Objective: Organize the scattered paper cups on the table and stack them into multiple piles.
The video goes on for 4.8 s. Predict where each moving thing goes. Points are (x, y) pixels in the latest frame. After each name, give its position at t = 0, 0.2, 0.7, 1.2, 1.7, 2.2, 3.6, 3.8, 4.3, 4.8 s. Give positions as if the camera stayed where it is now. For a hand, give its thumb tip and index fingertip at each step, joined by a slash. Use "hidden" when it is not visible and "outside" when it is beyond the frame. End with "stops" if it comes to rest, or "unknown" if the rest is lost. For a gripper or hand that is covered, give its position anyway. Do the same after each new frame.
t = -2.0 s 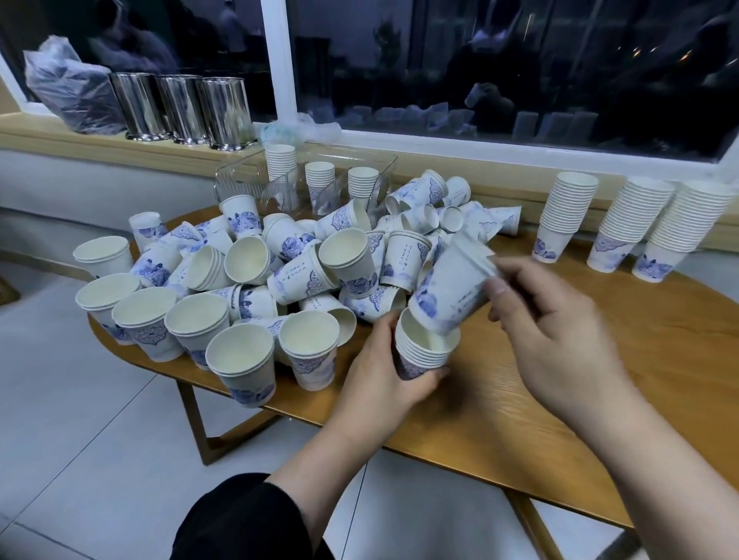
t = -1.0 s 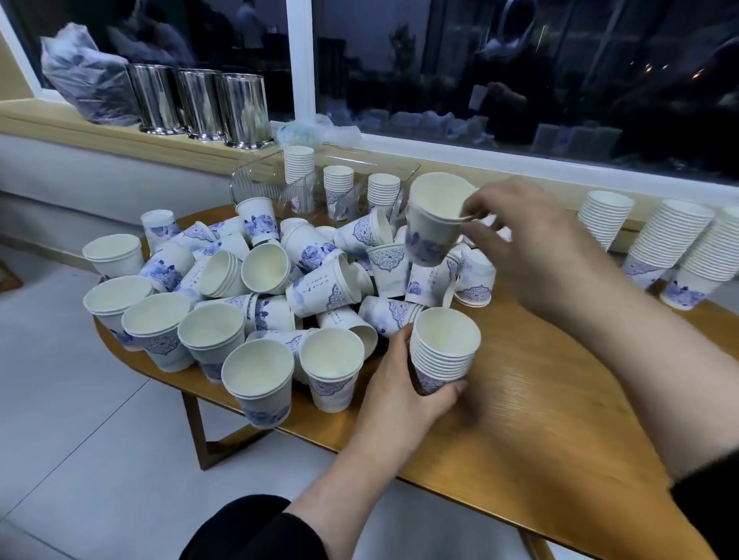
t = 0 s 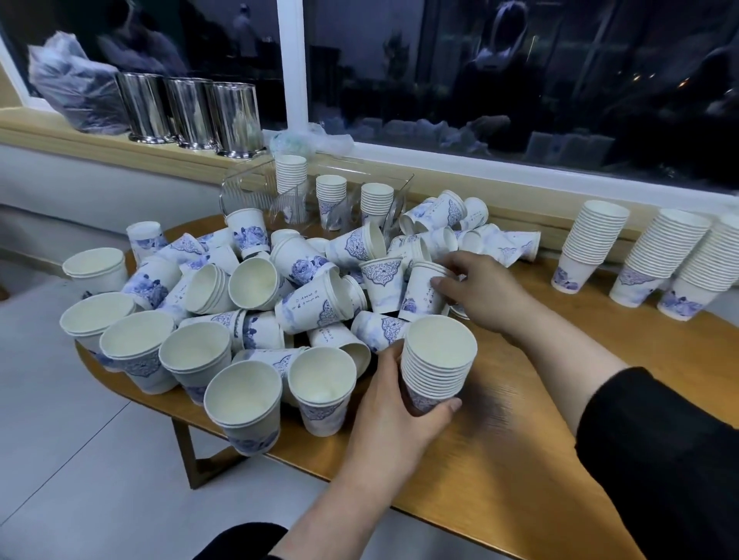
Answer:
stack of blue-patterned paper cups: (435, 364) (436, 364) (433, 382) (424, 362) (423, 361) (434, 363) (444, 333) (474, 331) (459, 310) (456, 306)
blue-patterned paper cup: (424, 291) (466, 261) (457, 322) hidden hidden hidden hidden hidden hidden hidden
blue-patterned paper cup: (379, 330) (379, 330) (379, 330) (379, 330) (371, 326) (533, 312) hidden hidden hidden hidden
blue-patterned paper cup: hidden (429, 300) (429, 300) (429, 300) (429, 300) (429, 300) (547, 279) (565, 239) hidden hidden
blue-patterned paper cup: (477, 291) (477, 291) (477, 291) (477, 291) (477, 291) (477, 291) (477, 291) (477, 291) (477, 291) (514, 284)
left hand: (457, 403)/(420, 342) (457, 404)/(423, 347) (462, 410)/(417, 346) (447, 403)/(399, 339) (447, 400)/(400, 339) (456, 403)/(412, 336) (467, 373)/(420, 317) (485, 372)/(450, 310) (480, 351)/(441, 302) (476, 349)/(443, 301)
right hand: (435, 279)/(432, 270) (488, 242)/(482, 243) (486, 316)/(474, 320) (454, 346)/(434, 334) (431, 345)/(407, 336) (564, 301)/(575, 283) (588, 289)/(613, 262) (623, 251)/(636, 223) (489, 323)/(506, 296) (495, 295)/(521, 275)

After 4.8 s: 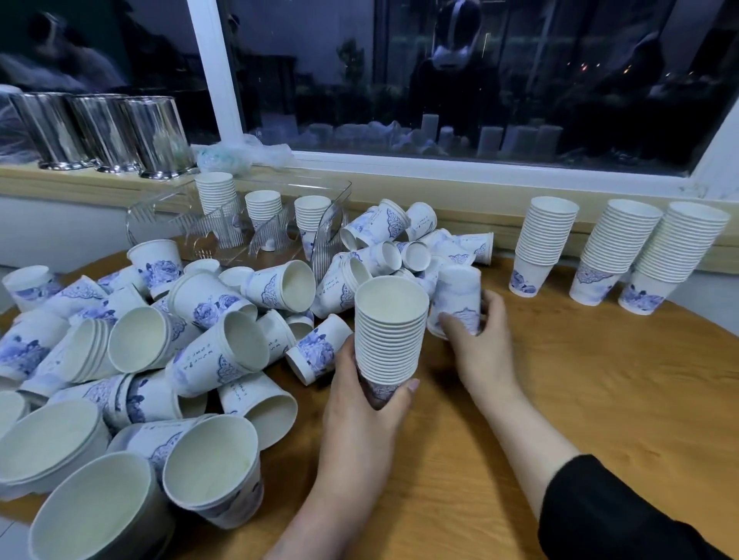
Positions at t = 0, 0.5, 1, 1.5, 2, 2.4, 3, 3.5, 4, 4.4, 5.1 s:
stack of blue-patterned paper cups: (388, 338) (417, 355) (544, 330) (583, 278) (581, 270) stops
blue-flowered paper cup stack: (319, 349) (319, 349) (319, 349) (319, 349) (319, 349) (332, 345) (351, 340) (348, 334) (374, 334) (350, 316) (360, 316)
blue-patterned paper cup: (341, 284) (341, 284) (341, 284) (341, 284) (341, 284) (341, 284) (341, 284) (348, 284) (416, 286) hidden hidden
blue-patterned paper cup: hidden hidden (399, 293) (399, 293) (399, 293) (399, 293) (399, 293) (399, 293) (399, 293) (399, 293) (434, 277)
left hand: (415, 386)/(373, 334) (439, 400)/(400, 335) (534, 395)/(513, 321) (536, 332)/(531, 288) (510, 326)/(509, 310) (385, 303)/(378, 280) (355, 350)/(336, 303) (358, 347)/(330, 288) (392, 356)/(353, 299) (379, 334)/(338, 302) (380, 335)/(347, 297)
right hand: (438, 316)/(465, 289) (451, 290)/(446, 197) (525, 389)/(548, 330) (556, 311)/(594, 278) (550, 308)/(554, 308) (371, 364)/(373, 329) (386, 321)/(376, 312) (357, 305)/(352, 298) (447, 288)/(438, 272) (420, 298)/(420, 276) (467, 274)/(465, 259)

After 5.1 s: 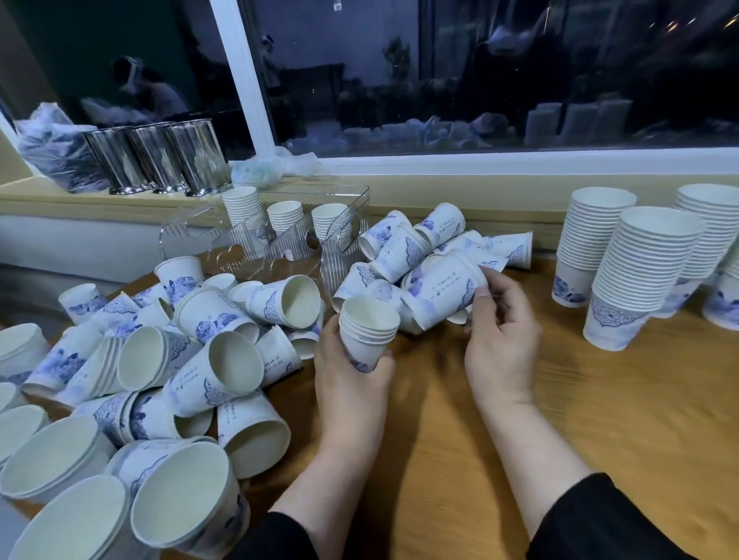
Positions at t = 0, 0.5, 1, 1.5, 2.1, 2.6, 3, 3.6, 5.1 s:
blue-flowered paper cup stack: (367, 331) (383, 341) (385, 343) (392, 330) (393, 333) (398, 339) (372, 323) (377, 327) (346, 319)
blue-patterned paper cup: (443, 290) (418, 296) (404, 303) hidden hidden hidden hidden hidden hidden
blue-flowered paper cup: hidden hidden (481, 291) (481, 291) (488, 303) (438, 290) hidden hidden hidden
blue-patterned paper cup: hidden hidden (437, 292) (437, 292) (437, 292) (437, 292) (437, 292) (460, 273) hidden
blue-patterned paper cup: hidden hidden hidden hidden hidden (364, 309) (364, 309) hidden (403, 297)
left hand: (386, 354)/(351, 313) (396, 364)/(367, 311) (403, 359)/(370, 308) (404, 358)/(368, 309) (406, 361)/(371, 308) (410, 362)/(377, 310) (393, 347)/(352, 312) (395, 351)/(357, 310) (376, 340)/(329, 314)
right hand: (484, 286)/(480, 268) (461, 294)/(449, 271) (435, 304)/(421, 280) (484, 291)/(515, 267) (515, 282)/(509, 283) (470, 287)/(462, 279) (437, 302)/(460, 280) (445, 284)/(466, 261) (390, 308)/(411, 271)

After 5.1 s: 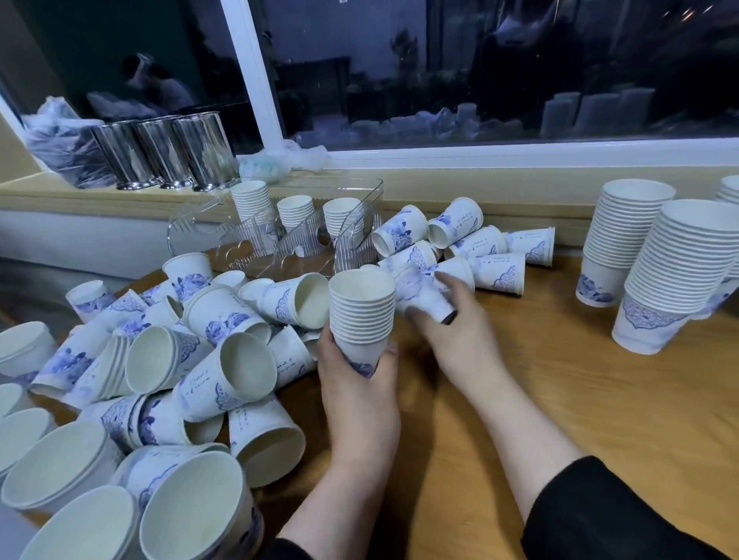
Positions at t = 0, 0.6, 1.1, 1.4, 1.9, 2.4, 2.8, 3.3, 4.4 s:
blue-flowered paper cup stack: (361, 320) (410, 330) (399, 319) (400, 318) (400, 323) (405, 315) (415, 317) (465, 321) outside
blue-patterned paper cup: (423, 297) (448, 265) hidden hidden hidden hidden hidden hidden hidden
blue-patterned paper cup: (454, 274) (454, 274) (454, 274) (440, 273) (403, 262) hidden hidden hidden hidden
blue-patterned paper cup: (499, 274) (499, 274) (499, 274) (499, 274) (499, 274) (499, 274) (481, 216) hidden hidden
left hand: (394, 343)/(344, 314) (424, 363)/(384, 310) (421, 354)/(377, 314) (421, 354)/(380, 313) (420, 354)/(375, 310) (421, 356)/(380, 310) (427, 361)/(387, 313) (483, 380)/(442, 332) (600, 356)/(588, 327)
right hand: (408, 308)/(429, 270) (442, 286)/(472, 242) (465, 290)/(476, 270) (457, 276)/(455, 266) (449, 259)/(431, 244) (495, 280)/(493, 268) (534, 222)/(536, 188) (487, 360)/(494, 307) outside

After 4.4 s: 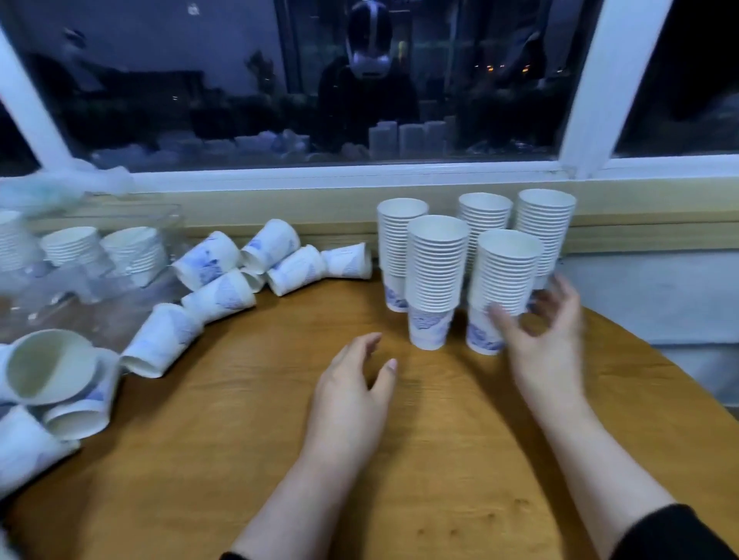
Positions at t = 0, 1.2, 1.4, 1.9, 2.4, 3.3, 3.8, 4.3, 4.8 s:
blue-flowered paper cup stack: (501, 291) hidden hidden hidden hidden hidden hidden (440, 316) (440, 316)
blue-patterned paper cup stack: (161, 339) (188, 325) (206, 325) (199, 315) (182, 314) (211, 308) (215, 310) (216, 303) (221, 307)
blue-flowered paper cup: (269, 246) (269, 246) (269, 246) (269, 246) (269, 246) (269, 246) (261, 232) hidden hidden
left hand: (391, 361)/(382, 334) (205, 342)/(167, 307) (211, 351)/(175, 304) (215, 338)/(175, 312) (202, 334)/(158, 309) (221, 336)/(182, 301) (221, 341)/(184, 301) (225, 336)/(187, 301) (227, 338)/(191, 302)
right hand: (489, 304)/(542, 272) (238, 296)/(238, 276) (255, 278)/(243, 268) (254, 278)/(242, 266) (240, 276)/(242, 278) (291, 246)/(307, 221) (286, 231)/(285, 214) (277, 259)/(268, 242) (308, 265)/(313, 250)

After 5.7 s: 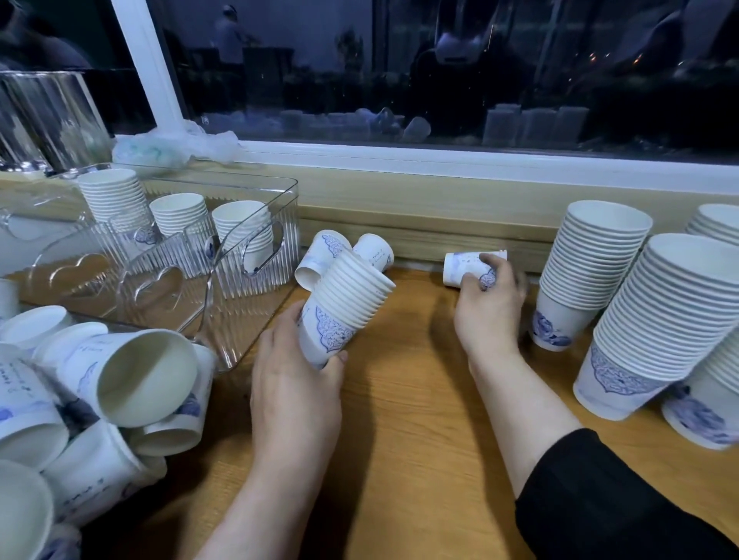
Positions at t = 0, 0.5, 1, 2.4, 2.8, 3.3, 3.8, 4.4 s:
blue-patterned paper cup stack: (343, 308) (345, 308) (322, 294) (292, 293) (302, 294) (392, 295) (523, 361) (533, 300)
blue-patterned paper cup: (475, 269) (444, 215) hidden hidden hidden hidden hidden hidden
blue-patterned paper cup: (373, 252) (373, 252) (373, 252) (330, 240) (361, 240) (430, 241) hidden hidden
left hand: (340, 356)/(306, 302) (342, 358)/(309, 303) (324, 343)/(281, 300) (303, 337)/(256, 299) (310, 340)/(265, 300) (386, 357)/(351, 300) (520, 453)/(498, 395) (541, 377)/(509, 324)
right hand: (469, 271)/(475, 253) (481, 228)/(490, 198) (413, 265)/(415, 246) (335, 258)/(349, 232) (390, 235)/(382, 227) (473, 276)/(466, 234) (519, 416)/(554, 342) (565, 373)/(556, 333)

